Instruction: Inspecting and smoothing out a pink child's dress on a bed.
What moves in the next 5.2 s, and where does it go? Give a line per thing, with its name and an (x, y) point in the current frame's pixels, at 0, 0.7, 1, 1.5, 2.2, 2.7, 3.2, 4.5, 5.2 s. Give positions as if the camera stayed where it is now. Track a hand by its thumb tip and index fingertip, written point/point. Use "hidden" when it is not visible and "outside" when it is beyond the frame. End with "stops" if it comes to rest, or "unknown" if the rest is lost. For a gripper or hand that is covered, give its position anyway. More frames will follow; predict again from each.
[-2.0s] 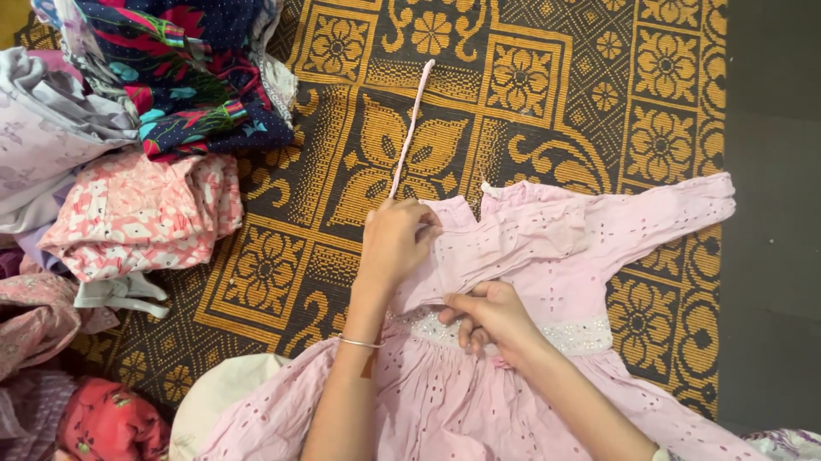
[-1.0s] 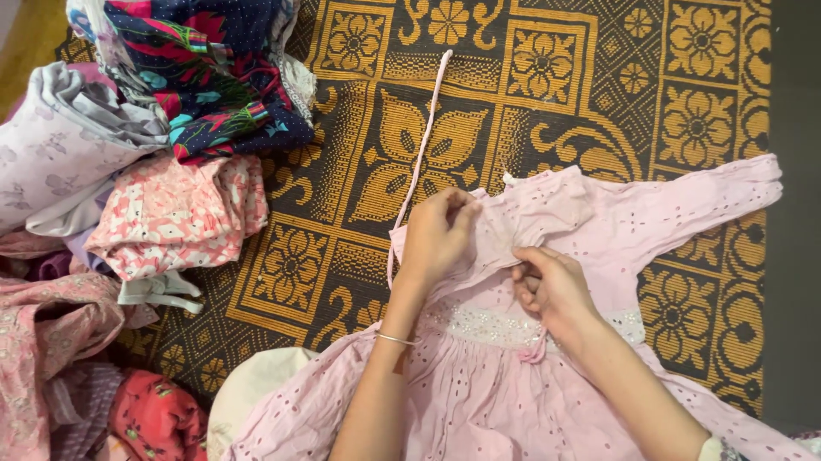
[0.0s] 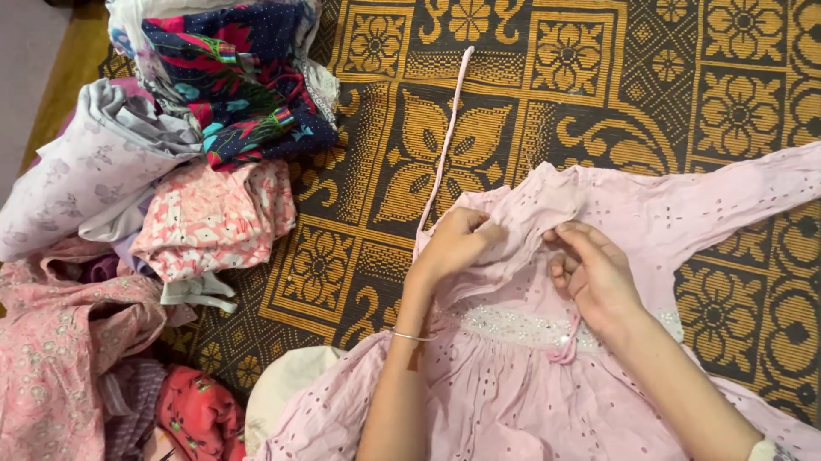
left hand: (501, 232)/(490, 244) (509, 215)/(501, 187) (520, 235)/(514, 195) (524, 237)/(518, 197) (515, 229)/(496, 238) (507, 225)/(498, 236) (495, 199)/(498, 222) (493, 209)/(495, 219) (501, 203)/(508, 224)
right hand: (568, 230)/(563, 233) (541, 244)/(550, 224) (541, 237)/(543, 231) (558, 233)/(564, 222) (553, 241)/(561, 238) (577, 249)/(565, 210) (562, 250)/(537, 245) (552, 251)/(533, 267) (616, 208)/(604, 206)

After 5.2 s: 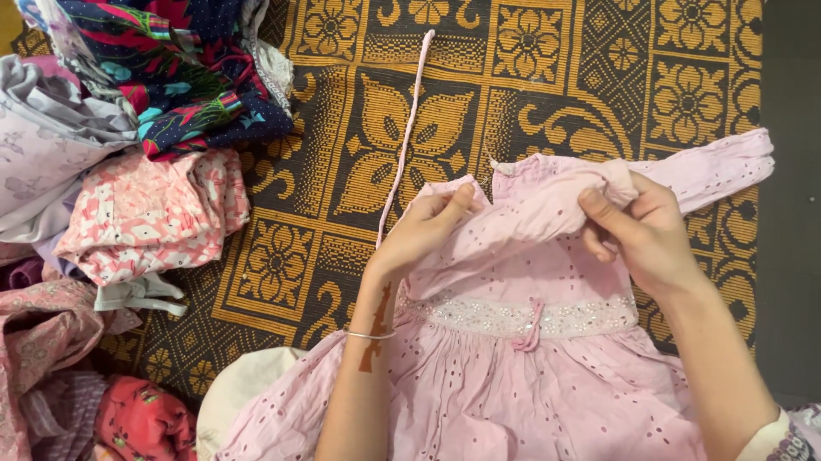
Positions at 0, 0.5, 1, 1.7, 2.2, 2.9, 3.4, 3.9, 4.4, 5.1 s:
left hand: (470, 191)/(478, 213) (463, 186)/(471, 198) (463, 183)/(470, 194) (477, 203)/(478, 210) (476, 210)/(467, 218) (471, 203)/(468, 203) (467, 195)/(468, 197) (466, 189)/(467, 194) (468, 189)/(470, 204) (480, 195)/(483, 197)
right hand: (585, 195)/(573, 193) (591, 198)/(561, 201) (579, 227)/(546, 246) (536, 246)/(555, 272) (535, 277)/(547, 272) (536, 250)/(540, 249) (599, 189)/(566, 205) (614, 172)/(593, 177) (567, 241)/(557, 209) (565, 234)/(529, 241)

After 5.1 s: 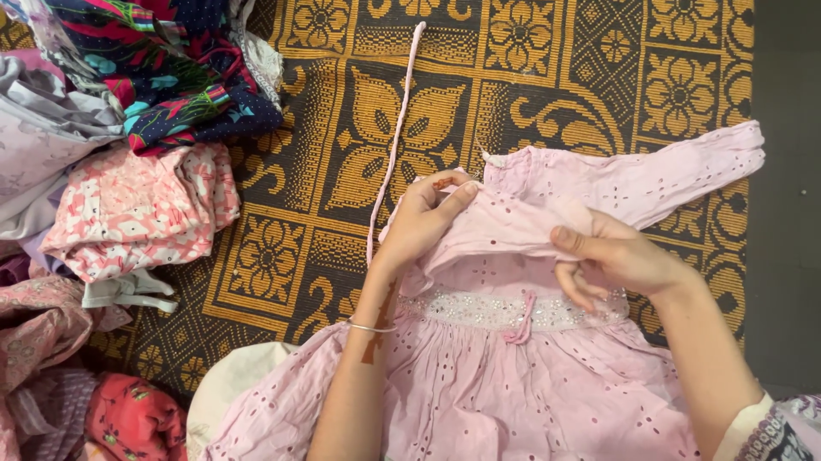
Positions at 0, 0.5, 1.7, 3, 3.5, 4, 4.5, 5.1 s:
left hand: (473, 189)/(477, 191) (470, 185)/(476, 186) (461, 205)/(451, 203) (413, 163)/(369, 113) (462, 222)/(440, 167) (334, 148)/(326, 132) (397, 164)/(375, 127) (460, 196)/(465, 180)
right hand: (559, 228)/(522, 235) (542, 238)/(512, 257) (606, 178)/(613, 170) (579, 189)/(584, 123) (651, 171)/(649, 155) (707, 185)/(700, 195) (626, 181)/(633, 164) (543, 208)/(539, 193)

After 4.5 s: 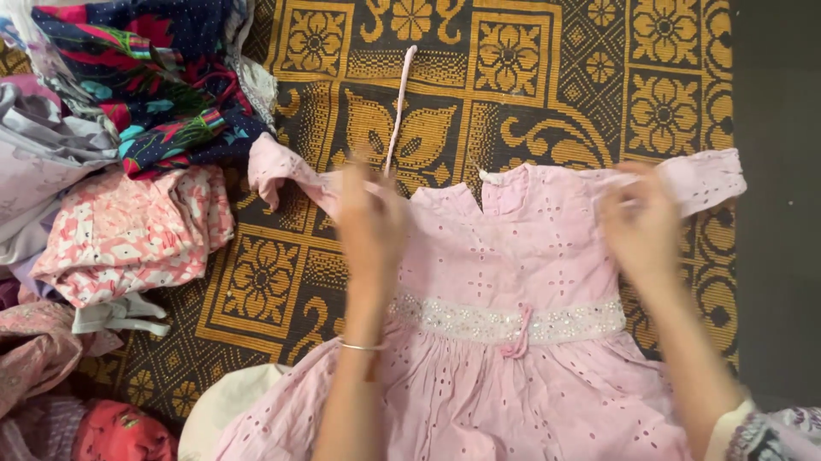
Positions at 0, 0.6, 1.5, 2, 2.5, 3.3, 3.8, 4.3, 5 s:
left hand: (387, 180)/(364, 145) (449, 209)/(454, 193) (387, 220)/(371, 232) (363, 217)/(338, 215) (342, 232)/(335, 216) (466, 221)/(475, 205) (493, 239)/(496, 228) (484, 228)/(497, 204) (444, 225)/(435, 202)
right hand: (610, 191)/(616, 175) (531, 219)/(527, 205) (579, 201)/(614, 160) (580, 199)/(614, 158) (579, 199)/(613, 157) (694, 202)/(707, 233) (725, 182)/(722, 160) (755, 153)/(761, 156) (611, 218)/(612, 205)

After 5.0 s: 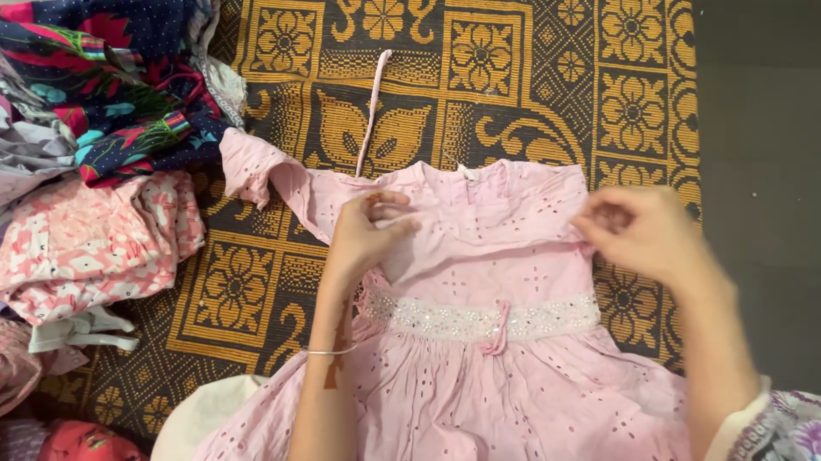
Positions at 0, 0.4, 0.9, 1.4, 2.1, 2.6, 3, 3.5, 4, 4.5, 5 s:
left hand: (417, 229)/(409, 206) (380, 204)/(371, 193) (361, 202)/(348, 194) (373, 203)/(369, 203) (419, 205)/(421, 204) (370, 191)/(371, 194) (382, 214)/(363, 218) (455, 221)/(451, 220) (430, 196)/(432, 203) (427, 193)/(426, 194) (426, 195)/(425, 194)
right hand: (578, 221)/(579, 208) (577, 259)/(579, 245) (566, 234)/(570, 235) (584, 218)/(593, 219) (482, 231)/(455, 250) (494, 240)/(489, 261) (480, 269)/(484, 280) (477, 272)/(478, 278) (484, 227)/(476, 243) (473, 243)/(493, 260) (531, 223)/(517, 247)

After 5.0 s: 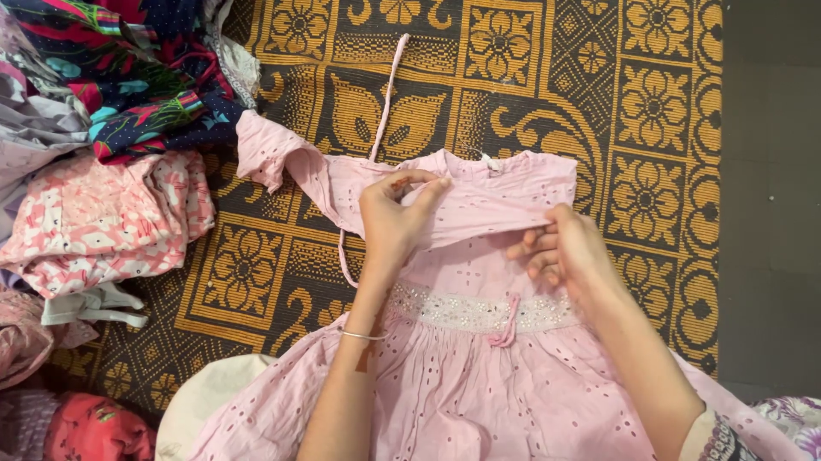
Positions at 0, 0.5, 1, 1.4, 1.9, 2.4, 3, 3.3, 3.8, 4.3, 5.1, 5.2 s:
left hand: (443, 182)/(441, 181) (455, 200)/(451, 200) (469, 229)/(470, 226) (462, 225)/(448, 224) (395, 179)/(392, 172) (404, 211)/(380, 163) (400, 210)/(391, 179) (397, 208)/(407, 193) (432, 197)/(435, 173) (428, 209)/(436, 178) (418, 201)/(418, 174) (417, 211)/(409, 178)
right hand: (547, 214)/(532, 239) (582, 202)/(593, 234) (527, 224)/(512, 212) (586, 184)/(590, 182) (598, 177)/(594, 153) (606, 227)/(610, 214) (597, 243)/(625, 223) (590, 247)/(613, 229) (510, 230)/(517, 220) (477, 230)/(478, 216) (477, 240)/(477, 236) (475, 246)/(478, 242)

